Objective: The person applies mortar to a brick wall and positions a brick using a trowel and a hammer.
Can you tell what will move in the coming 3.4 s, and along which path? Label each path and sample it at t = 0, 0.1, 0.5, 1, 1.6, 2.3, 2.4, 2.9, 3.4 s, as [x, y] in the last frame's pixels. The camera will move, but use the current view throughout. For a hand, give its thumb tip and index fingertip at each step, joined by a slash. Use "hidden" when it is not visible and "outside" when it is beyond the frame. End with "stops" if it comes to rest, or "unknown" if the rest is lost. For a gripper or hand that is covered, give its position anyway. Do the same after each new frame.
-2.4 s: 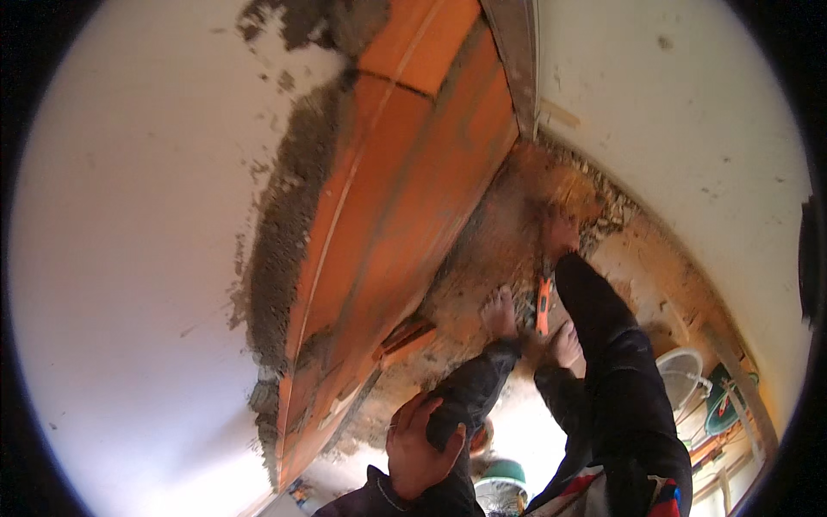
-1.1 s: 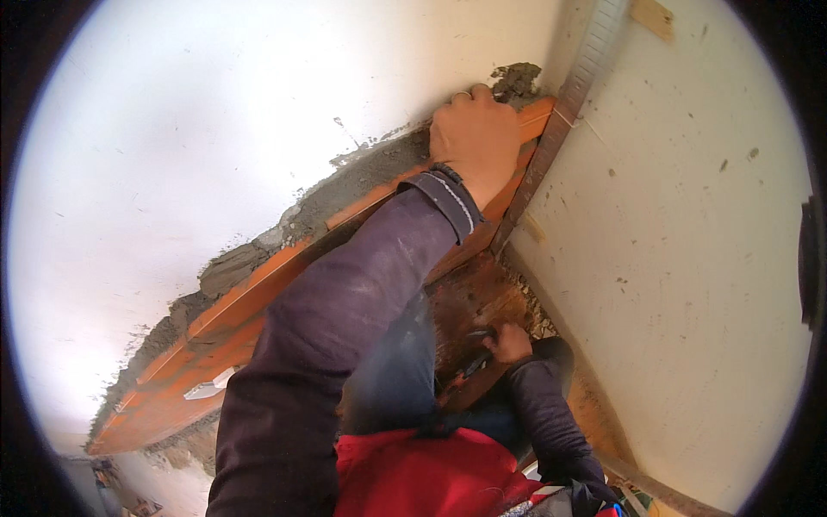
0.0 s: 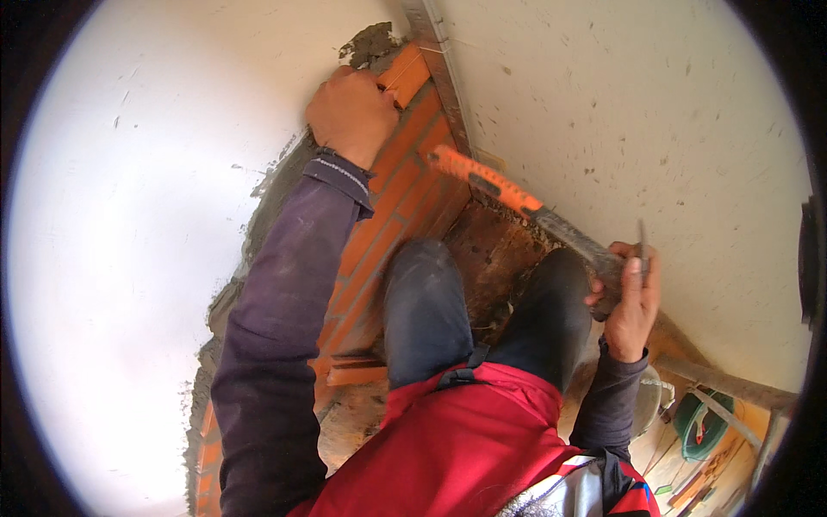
claw hammer with orange and black handle: [549, 221] [571, 200] [547, 78] [518, 83] [503, 71] [496, 86] [489, 84] [468, 67] [450, 68]
short orange brick piece: [404, 75] [410, 74] [426, 64] [432, 62] [430, 60] [424, 64] [418, 66] [416, 69] [427, 59]
left hand: [392, 95]/[371, 89] [393, 93]/[373, 94] [397, 90]/[376, 89] [389, 90]/[381, 87] [385, 87]/[384, 86] [396, 89]/[388, 87] [389, 92]/[383, 90] [426, 78]/[447, 90] [418, 57]/[452, 78]
right hand: [630, 258]/[627, 245] [652, 259]/[662, 237] [617, 134]/[655, 108] [578, 113]/[608, 86] [578, 109]/[612, 80] [569, 118]/[601, 86] [563, 110]/[596, 77] [558, 90]/[593, 61] [542, 89]/[575, 59]

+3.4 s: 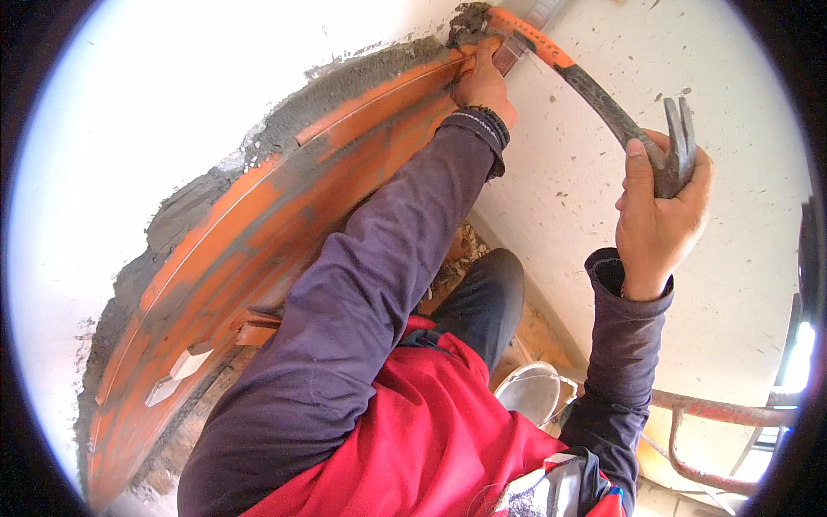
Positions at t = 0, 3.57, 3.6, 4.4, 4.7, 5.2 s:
claw hammer with orange and black handle: [598, 98] [703, 179] [703, 183] [691, 174] [696, 180] [700, 188]
left hand: [478, 45]/[481, 75] [452, 64]/[441, 52] [452, 63]/[443, 51] [452, 56]/[450, 43] [448, 54]/[444, 38] [452, 55]/[445, 29]
right hand: [633, 144]/[655, 140] [712, 190]/[748, 171] [707, 186]/[745, 170] [669, 147]/[704, 130] [672, 150]/[703, 124] [665, 147]/[698, 128]

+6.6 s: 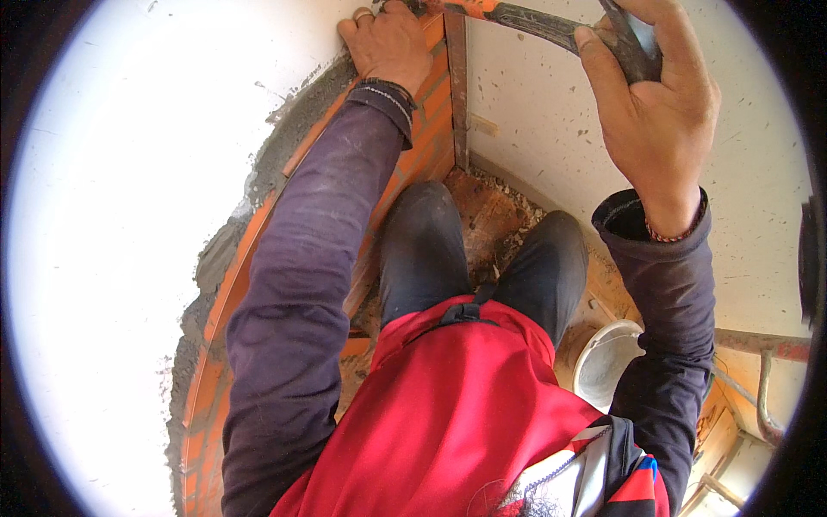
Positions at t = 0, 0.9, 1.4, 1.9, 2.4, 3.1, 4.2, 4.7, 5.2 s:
claw hammer with orange and black handle: [543, 26] [545, 221] [506, 242] [503, 251] stops
short orange brick piece: [430, 31] [440, 32] [420, 35] [406, 34] stops
left hand: [406, 36]/[396, 21] [448, 24]/[434, 3] [427, 14]/outside [394, 231]/[384, 222] [374, 307]/[384, 307] [389, 454]/[395, 455] [598, 64]/[578, 24] [609, 61]/[591, 13] [607, 64]/[583, 14]
right hand: [613, 33]/outside [557, 199]/[555, 176] [520, 212]/[515, 196] [516, 221]/[514, 217] [537, 198]/[534, 194] [585, 153]/[583, 149] [527, 412]/[526, 411] outside outside

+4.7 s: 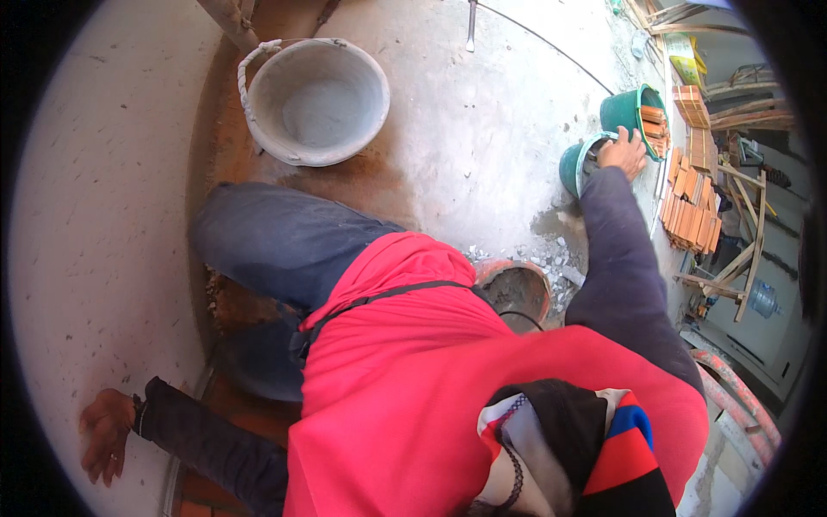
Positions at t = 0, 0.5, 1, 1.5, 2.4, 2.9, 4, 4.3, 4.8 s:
trowel with wooden handle: hidden [603, 198] [541, 204] [441, 109] [200, 426] [204, 461] [205, 467] stops
left hand: [78, 416]/[86, 469] [79, 412]/[87, 462] [78, 414]/[87, 468] [97, 423]/[92, 459] [183, 513]/outside [179, 515]/outside [182, 515]/outside outside [208, 510]/outside
right hand: [610, 144]/[618, 134] [614, 208]/[611, 215] [507, 204]/[508, 208] [434, 201]/[435, 189] [240, 392]/[223, 382] [239, 432]/[220, 422] [234, 435]/[209, 427] [234, 437]/[219, 429] [235, 439]/[218, 433]

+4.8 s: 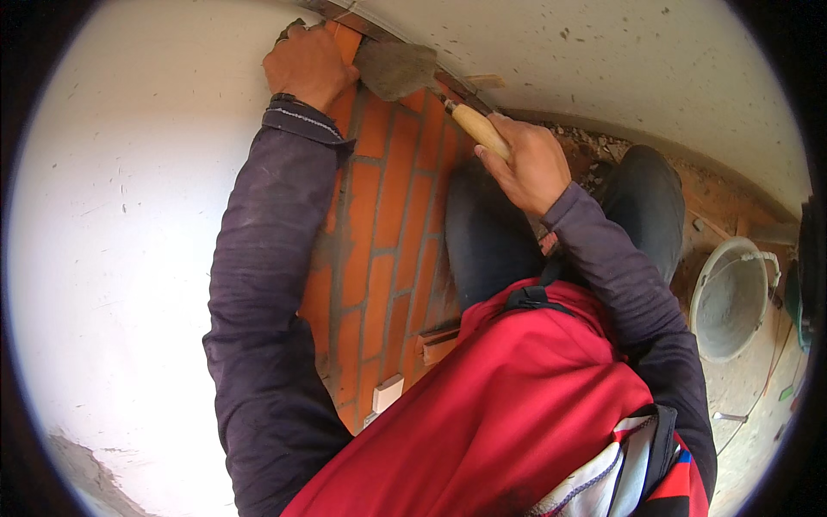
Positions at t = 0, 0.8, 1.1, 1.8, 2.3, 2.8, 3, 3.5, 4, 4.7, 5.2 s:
trowel with wooden handle: [433, 88] [428, 90] [432, 84] [430, 83] [431, 81] [421, 92] [429, 91] [430, 96] [553, 152] [579, 164] [579, 164]
left hand: [349, 67]/[318, 45] [352, 72]/[318, 45] [352, 71]/[318, 42] [347, 71]/[314, 45] [347, 71]/[318, 42] [345, 68]/[317, 43] [347, 70]/[314, 44] [346, 69]/[314, 43] [342, 66]/[305, 33] [344, 74]/[302, 44] [344, 67]/[307, 42]
right hand: [486, 151]/[491, 129] [473, 156]/[480, 124] [485, 149]/[491, 121] [473, 149]/[480, 129] [473, 145]/[484, 136] [454, 160]/[467, 139] [461, 160]/[473, 143] [470, 167]/[478, 143] [589, 184]/[589, 166] [550, 118]/[538, 95] [387, 67]/[372, 36]

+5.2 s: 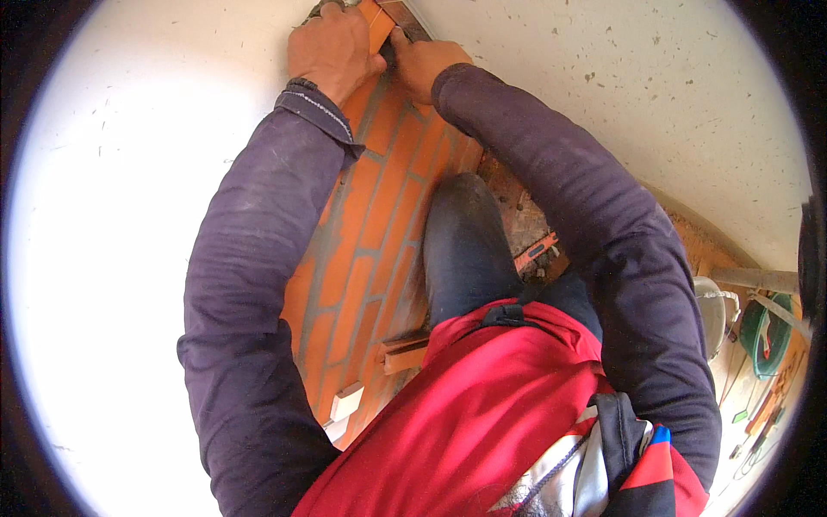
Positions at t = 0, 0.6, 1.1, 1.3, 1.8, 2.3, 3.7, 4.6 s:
right hand: [409, 67]/[401, 33] [406, 56]/[403, 37] [405, 55]/[397, 41] [398, 49]/[394, 38] [413, 60]/[420, 58] [470, 137]/[474, 136] [507, 186]/[503, 182] [394, 66]/[384, 42]

